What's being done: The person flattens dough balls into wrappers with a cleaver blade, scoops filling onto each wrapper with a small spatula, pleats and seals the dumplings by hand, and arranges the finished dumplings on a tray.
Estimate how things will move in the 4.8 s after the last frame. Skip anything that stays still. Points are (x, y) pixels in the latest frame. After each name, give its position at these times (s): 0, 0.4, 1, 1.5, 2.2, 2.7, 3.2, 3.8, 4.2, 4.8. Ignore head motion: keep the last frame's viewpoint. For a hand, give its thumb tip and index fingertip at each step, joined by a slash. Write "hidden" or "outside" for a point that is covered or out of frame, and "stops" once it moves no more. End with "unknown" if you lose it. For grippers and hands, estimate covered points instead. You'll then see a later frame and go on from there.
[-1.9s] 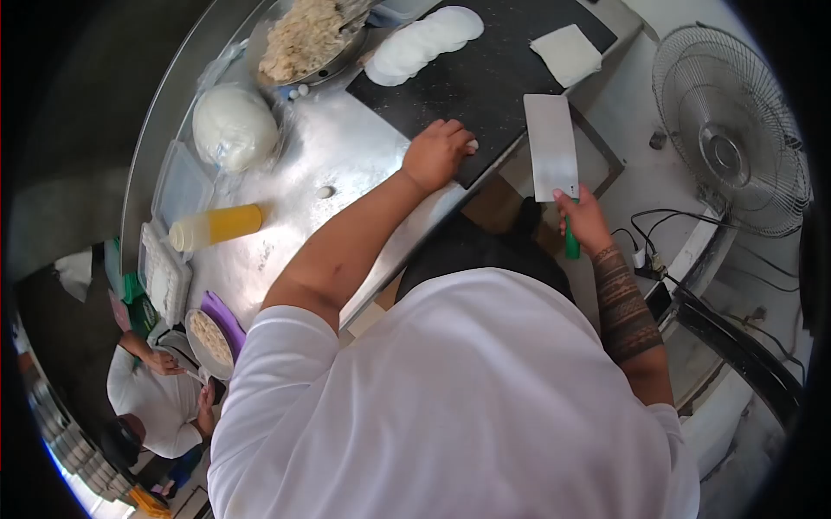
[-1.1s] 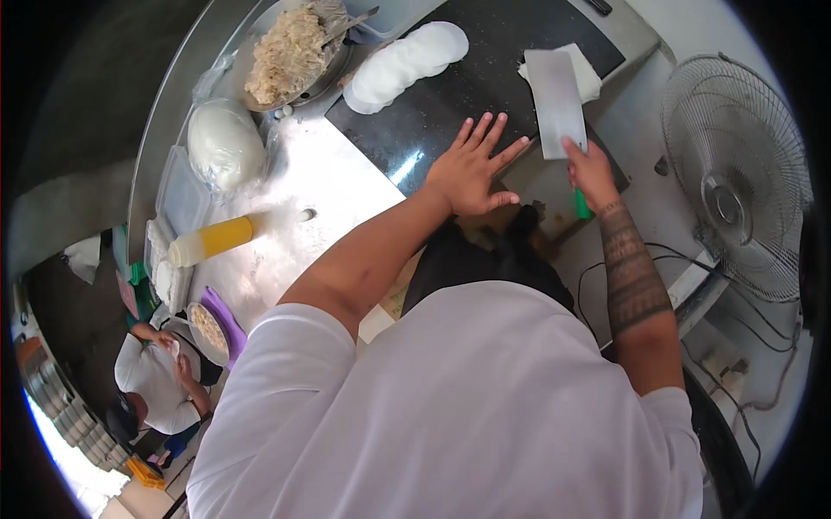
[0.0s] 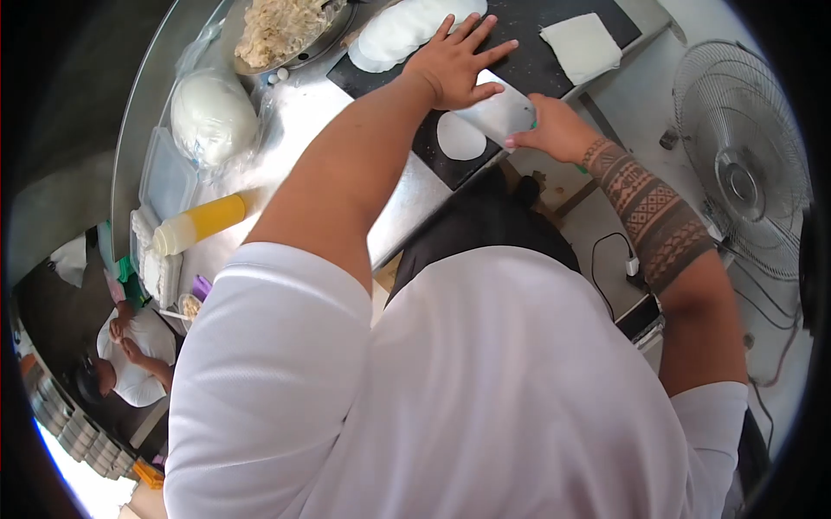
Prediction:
cleaver with green handle: (504, 114) (524, 146) (526, 140) (532, 173) (530, 140) (532, 173) (481, 160) (535, 167) (587, 66) (535, 155)
white dough piece: (460, 135) (463, 151) (463, 144) (460, 131) (464, 145) (460, 138) (459, 130) (456, 2) (470, 1) (470, 1)
white dough piece: (305, 185) (305, 185) (305, 185) (305, 185) (305, 185) (305, 185) (305, 185) hidden hidden (455, 142)
left hand: (501, 91)/(520, 48) (526, 127)/(550, 82) (528, 124)/(555, 81) unknown
right hand: (512, 147)/(528, 117) (530, 179)/(544, 145) (529, 170)/(542, 145) (531, 203)/(545, 178) (532, 173)/(540, 148) (553, 215)/(566, 194) (489, 182)/(504, 163) (554, 209)/(565, 193) (600, 84)/(595, 99) (536, 186)/(538, 195)

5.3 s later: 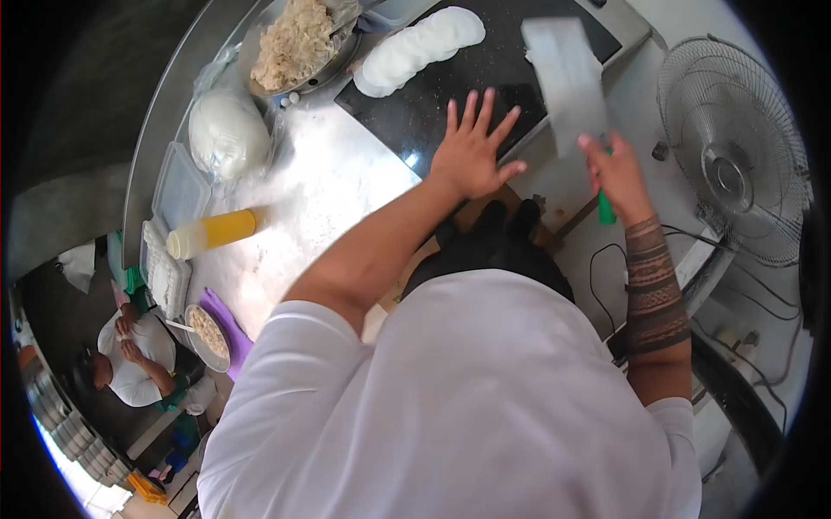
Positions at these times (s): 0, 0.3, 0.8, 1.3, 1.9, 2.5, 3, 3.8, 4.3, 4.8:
cleaver with green handle: (573, 101) (565, 86) (490, 181) (505, 168) (508, 160) (526, 167) (509, 161) (521, 120) (544, 156) (478, 169)
white dough piece: hidden hidden hidden (452, 161) (453, 163) (459, 161) (455, 153) (461, 143) (452, 146) (424, 157)
left hand: (524, 167)/(516, 110) (532, 164)/(525, 111) (484, 157)/(497, 111) (500, 139)/(506, 95) (504, 145)/(523, 102) (528, 150)/(554, 110) (512, 144)/(536, 101) (514, 89)/(524, 54) (457, 133)/(450, 121) (407, 157)/(387, 135)
right hand: (581, 136)/(586, 144) (572, 108)/(571, 117) (506, 204)/(504, 179) (520, 192)/(522, 165) (514, 186)/(521, 157) (530, 193)/(539, 169) (511, 185)/(519, 159) (531, 143)/(539, 121) (567, 197)/(574, 181) (515, 197)/(521, 179)

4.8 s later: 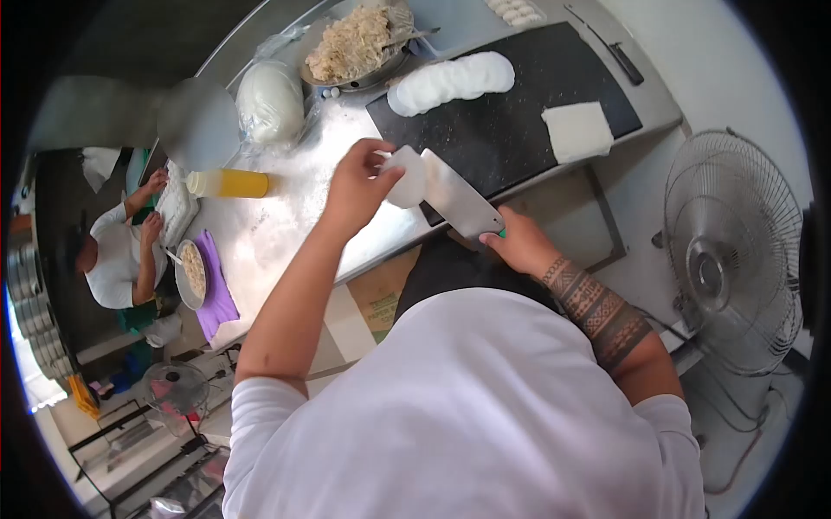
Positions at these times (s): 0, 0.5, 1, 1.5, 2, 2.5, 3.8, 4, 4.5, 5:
cleaver with green handle: (465, 202) (452, 167) (442, 150) stops
white dough piece: (404, 176) (282, 199) (291, 143) (259, 150) (314, 107) (323, 93) (325, 100) (315, 102) (304, 109) (303, 116)
small metal spatula: (412, 38) (412, 38) (412, 38) (378, 30) (341, 65) (350, 72) (347, 86) (349, 66) (341, 76) (365, 58)
left hand: (398, 173)/(390, 151) (284, 191)/(278, 187) (296, 151)/(289, 128) (251, 148)/(255, 139) (301, 97)/(312, 97) (300, 86)/(317, 81) (301, 92)/(321, 84) (287, 99)/(312, 87) (273, 107)/(301, 93) (275, 114)/(300, 102)
right hand: (486, 236)/(499, 222) (495, 174)/(487, 153) (455, 113)/(446, 98) (400, 28)/(395, 24) (362, 50)/(352, 53) (380, 58)/(365, 60) (390, 73)/(367, 74) (392, 52)/(364, 51) (383, 52)/(355, 56) (388, 51)/(380, 53)

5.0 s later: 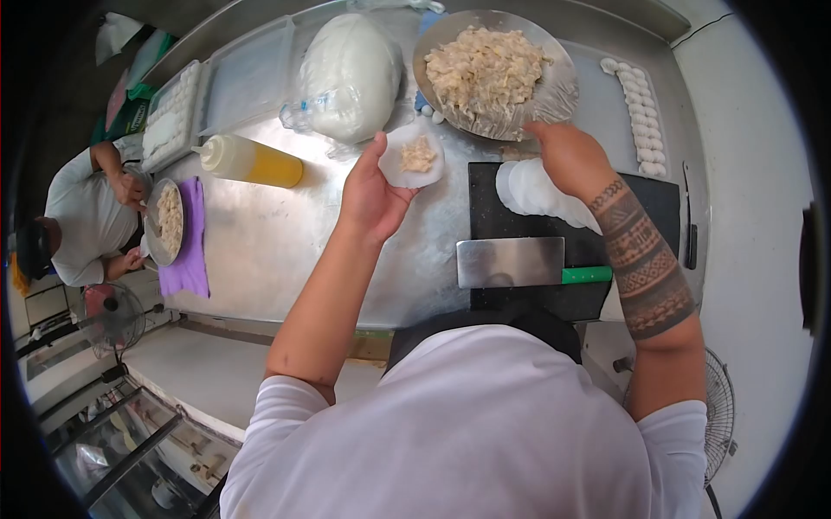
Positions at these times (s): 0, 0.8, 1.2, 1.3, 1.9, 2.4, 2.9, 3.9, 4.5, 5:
white dough piece: (412, 157) (453, 151) (466, 150) (465, 151) (418, 170) (497, 260) (598, 395) (449, 452) (385, 432) (436, 419)
small metal spatula: (509, 117) (523, 141) (506, 133) (511, 141) (526, 116) (554, 128) stops
left hand: (377, 133)/(413, 129) (433, 126)/(454, 128) (444, 124)/(466, 124) (443, 123)/(464, 123) (376, 142)/(417, 132) (478, 273)/(500, 223) (616, 414)/(593, 336) (492, 441)/(480, 430) (427, 446)/(409, 414) (441, 434)/(442, 395)
right hand: (547, 142)/(532, 129) (574, 156)/(552, 143) (563, 154)/(540, 138) (570, 166)/(545, 150) (566, 136)/(555, 122) (535, 272)/(540, 261) (645, 386)/(647, 357) (512, 449)/(523, 445) (450, 435)/(455, 433) (492, 432)/(501, 420)

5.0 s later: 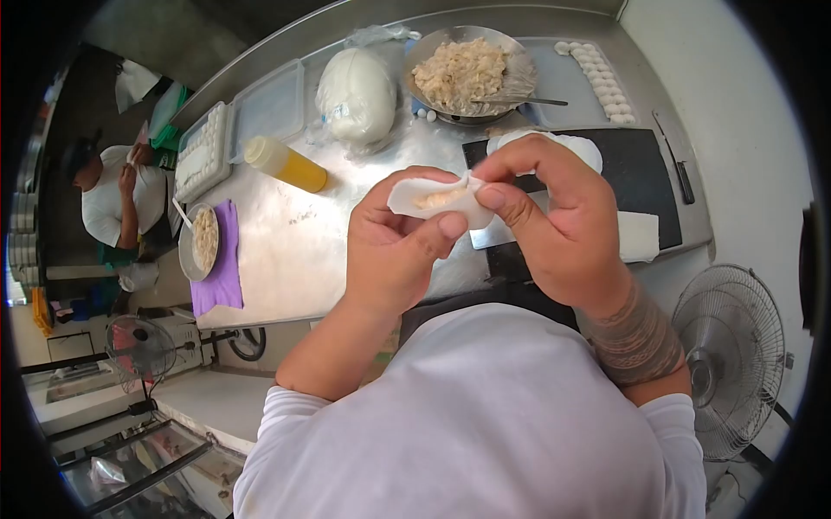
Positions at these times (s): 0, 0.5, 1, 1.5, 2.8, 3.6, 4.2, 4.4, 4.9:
white dough piece: (439, 201) (562, 179) (639, 165) (662, 164) (615, 115) (570, 52) stops
left hand: (451, 236)/(441, 188) (565, 201)/(548, 155) (642, 172)/(620, 136) (660, 165)/(646, 143) (624, 121)/(614, 104) (571, 58)/(564, 46) (590, 105)/(580, 77) (556, 161)/(550, 141) (520, 207)/(516, 192)
right hand: (485, 193)/(488, 183) (592, 167)/(584, 158) (652, 159)/(643, 151) (670, 160)/(664, 152) (651, 140)/(665, 118) (638, 149)/(650, 133) (639, 150)/(650, 136) (638, 150)/(644, 141) (573, 168)/(585, 166)

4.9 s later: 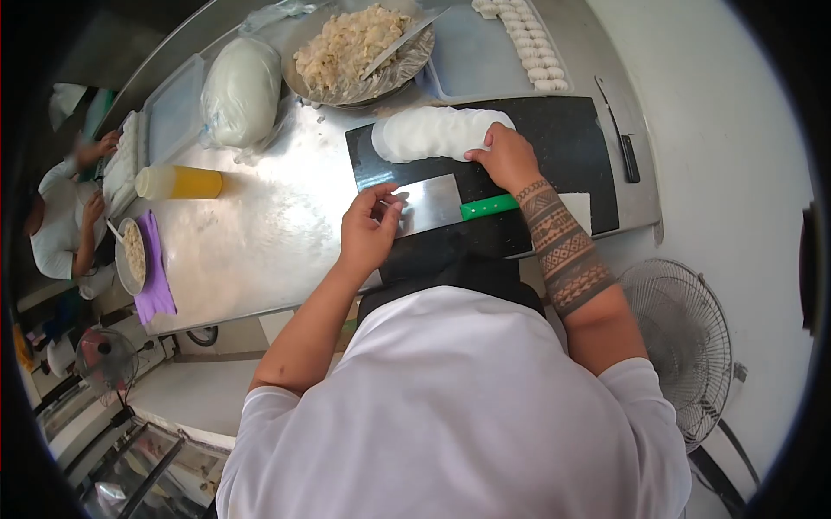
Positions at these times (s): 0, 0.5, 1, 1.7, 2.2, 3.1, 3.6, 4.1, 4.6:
left hand: (398, 206)/(394, 189) (375, 201)/(373, 186) (447, 160)/(446, 147) (413, 191)/(409, 177) (416, 204)/(414, 192) (470, 120)/(477, 105) (481, 118)/(482, 117) (486, 122)/(488, 124) (487, 123)/(492, 128)
right hand: (473, 150)/(491, 146) (509, 122)/(514, 117) (493, 132)/(491, 125) (496, 115)/(498, 111) (497, 114)/(499, 111) (498, 124)/(498, 122) (492, 133)/(499, 137) (492, 140)/(499, 147) (500, 139)/(503, 144)

